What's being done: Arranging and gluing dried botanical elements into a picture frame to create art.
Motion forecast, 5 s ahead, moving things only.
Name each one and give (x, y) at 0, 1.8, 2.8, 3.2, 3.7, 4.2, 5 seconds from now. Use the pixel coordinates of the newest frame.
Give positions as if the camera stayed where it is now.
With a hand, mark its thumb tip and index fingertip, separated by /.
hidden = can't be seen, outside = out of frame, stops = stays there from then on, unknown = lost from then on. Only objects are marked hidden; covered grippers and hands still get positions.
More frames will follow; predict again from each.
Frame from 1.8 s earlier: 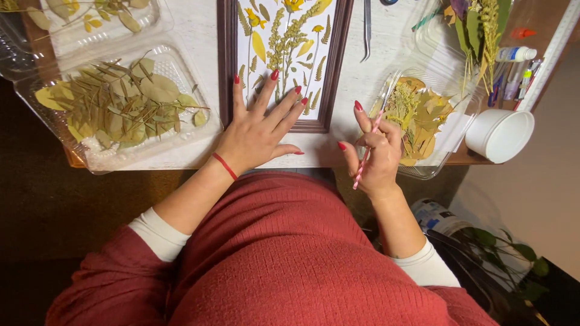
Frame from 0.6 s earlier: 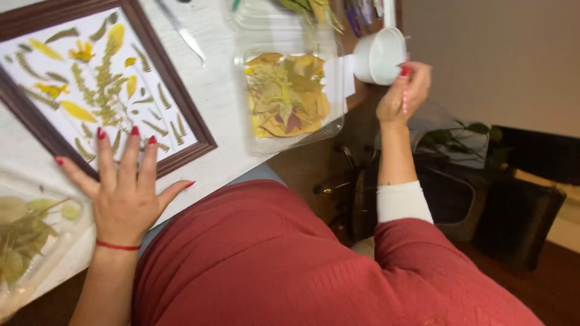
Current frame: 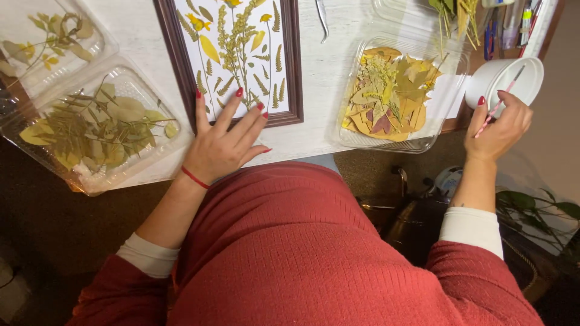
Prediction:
small white tape roll: hidden hidden (264, 168) (264, 177) (261, 178) (261, 175) (261, 187)
left hand: (268, 148)/(260, 116) (175, 78)/(165, 60) (261, 185)/(263, 175) (269, 194)/(266, 185) (267, 194)/(259, 184) (265, 192)/(257, 184) (269, 207)/(259, 198)

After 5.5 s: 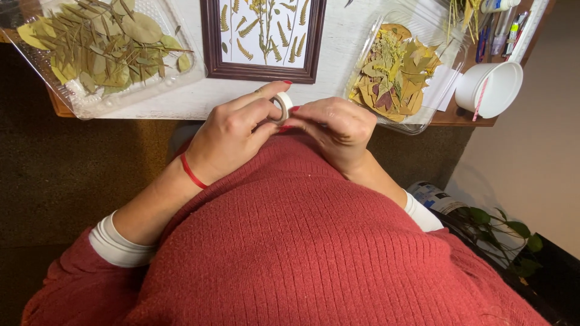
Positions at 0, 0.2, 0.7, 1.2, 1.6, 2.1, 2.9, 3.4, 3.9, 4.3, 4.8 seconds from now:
small white tape roll: (281, 107) (281, 109) (281, 109) (276, 114) (277, 119) (277, 118) (258, 88) (253, 55) outside outside outside
blue and black scissors: hidden hidden hidden hidden hidden hidden outside (380, 59) (407, 72) (447, 55) (481, 13)
left hand: (280, 123)/(273, 116) (280, 124)/(272, 117) (279, 126)/(272, 116) (279, 133)/(275, 112) (283, 134)/(285, 105) (280, 131)/(287, 105) (263, 105)/(270, 81) (252, 74)/(258, 38) (305, 26)/outside outside outside
right hand: (287, 122)/(300, 111) (287, 123)/(299, 115) (286, 122)/(303, 109) (286, 127)/(295, 117) (287, 123)/(297, 114) (299, 97)/(310, 89) outside (382, 107)/(409, 52) (418, 116)/(450, 70) (415, 108)/(452, 60) (453, 74)/(534, 25)

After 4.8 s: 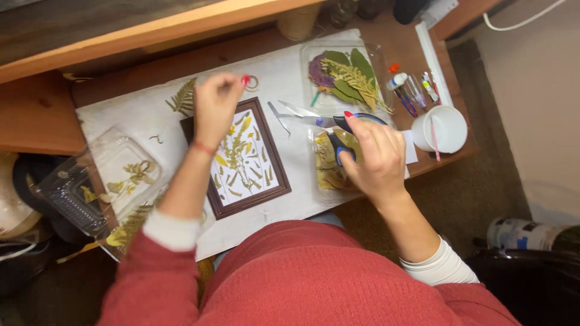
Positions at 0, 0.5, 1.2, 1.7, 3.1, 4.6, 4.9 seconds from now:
blue and black scissors: (326, 122) (290, 129) (287, 132) (280, 70) (261, 106) stops
curved metal tweezers: (279, 119) (279, 119) (279, 119) (279, 119) (279, 119) (279, 119) (289, 107)
small white strip of tape: hidden (238, 123) (252, 136) (217, 137) (236, 132) (223, 159) (224, 162)
left hand: (244, 85)/(245, 84) (235, 137)/(238, 130) (239, 142)/(244, 138) (216, 149)/(220, 144) (221, 176)/(226, 166) (218, 173)/(227, 162) (218, 173)/(224, 164)
right hand: (344, 150)/(348, 117) (325, 137)/(315, 116) (323, 141)/(311, 118) (287, 81)/(294, 64) (247, 125)/(244, 118) (293, 114)/(298, 109) (299, 111)/(304, 105)

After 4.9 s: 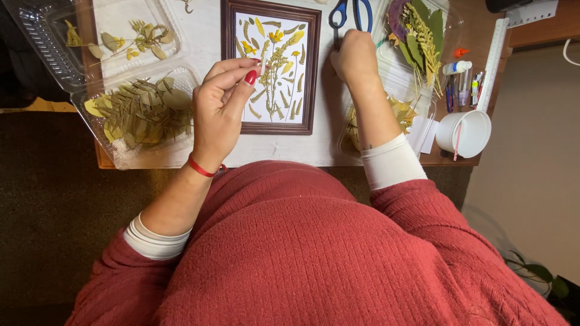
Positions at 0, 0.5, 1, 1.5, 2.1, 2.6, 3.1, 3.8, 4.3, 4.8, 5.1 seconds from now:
curved metal tweezers: (336, 42) (333, 48) (349, 46) (345, 61) (337, 66) (331, 67) (328, 67) (324, 69) (321, 67) stops
small white strip of tape: (263, 67) (262, 55) (277, 53) (277, 60) (275, 57) (272, 58) (270, 59) (268, 60) stops
left hand: (251, 78)/(260, 70) (250, 74)/(260, 63) (266, 85)/(271, 54) (272, 97)/(269, 55) (277, 107)/(267, 59) (282, 110)/(266, 60) (270, 109)/(264, 60) (264, 108)/(264, 62) (270, 112)/(263, 61) (267, 112)/(263, 62) (272, 115)/(261, 59)
right hand: (338, 53)/(346, 48) (340, 65)/(352, 45) (335, 56)/(336, 50) (293, 71)/(334, 67) (290, 68)/(333, 72) (286, 66)/(329, 72) (285, 67)/(330, 72) (284, 68)/(328, 74) stops

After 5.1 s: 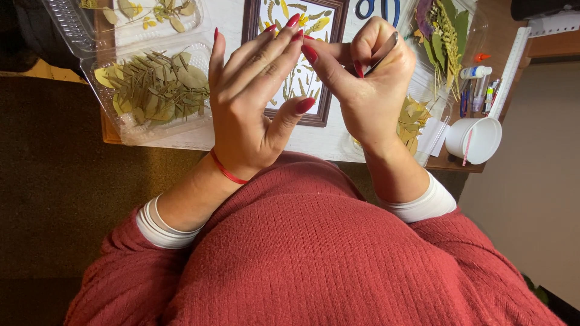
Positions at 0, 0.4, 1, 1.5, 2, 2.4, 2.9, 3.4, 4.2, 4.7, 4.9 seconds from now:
curved metal tweezers: (378, 57) (376, 57) (398, 71) (359, 109) (348, 113) (354, 108) (352, 108) (362, 102) (392, 77) (399, 65) (397, 66)
small white strip of tape: (303, 38) (302, 39) (292, 38) (302, 73) (298, 76) (298, 79) (297, 79) (302, 77) (324, 85) (331, 88) (330, 91)
left hand: (309, 102)/(298, 39) (302, 103)/(298, 43) (269, 61)/(287, 47) (291, 84)/(301, 71) (290, 85)/(298, 70) (290, 86)/(296, 73) (288, 87)/(295, 73) (288, 90)/(298, 76) (311, 94)/(311, 85) (321, 97)/(319, 91) (321, 98)/(319, 91)
right hand: (314, 51)/(362, 63) (313, 51)/(363, 61) (343, 58)/(359, 50) (309, 79)/(347, 89) (305, 82)/(326, 84) (308, 86)/(345, 98) (305, 87)/(344, 98) (317, 84)/(354, 92) (366, 83)/(364, 70) (370, 76)/(371, 67) (364, 74)/(371, 71)

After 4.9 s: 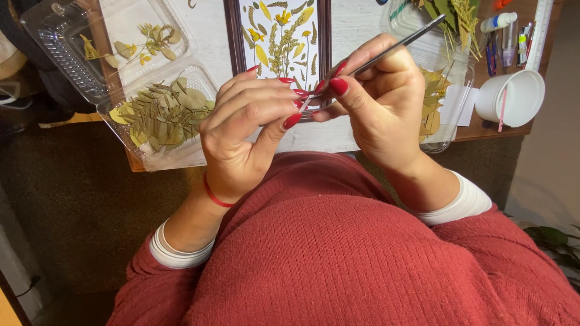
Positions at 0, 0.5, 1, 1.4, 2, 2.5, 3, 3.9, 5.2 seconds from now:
curved metal tweezers: (376, 60) (385, 96) (375, 90) (369, 94) (363, 95) (364, 87) stops
small white strip of tape: (304, 104) (298, 94) (292, 80) (288, 74) (284, 70) (281, 63) (281, 62) (282, 62) (281, 54)
left hand: (296, 112)/(293, 106) (283, 110)/(288, 95) (286, 103)/(285, 74) (277, 100)/(282, 68) (276, 94)/(279, 66) stops
right hand: (340, 76)/(349, 70) (338, 105)/(357, 86) (334, 83)/(355, 76) (323, 81)/(347, 78) (318, 78)/(342, 77) (323, 74)/(347, 70) (326, 69)/(346, 66) (324, 69)/(348, 64) (318, 69)/(339, 64)

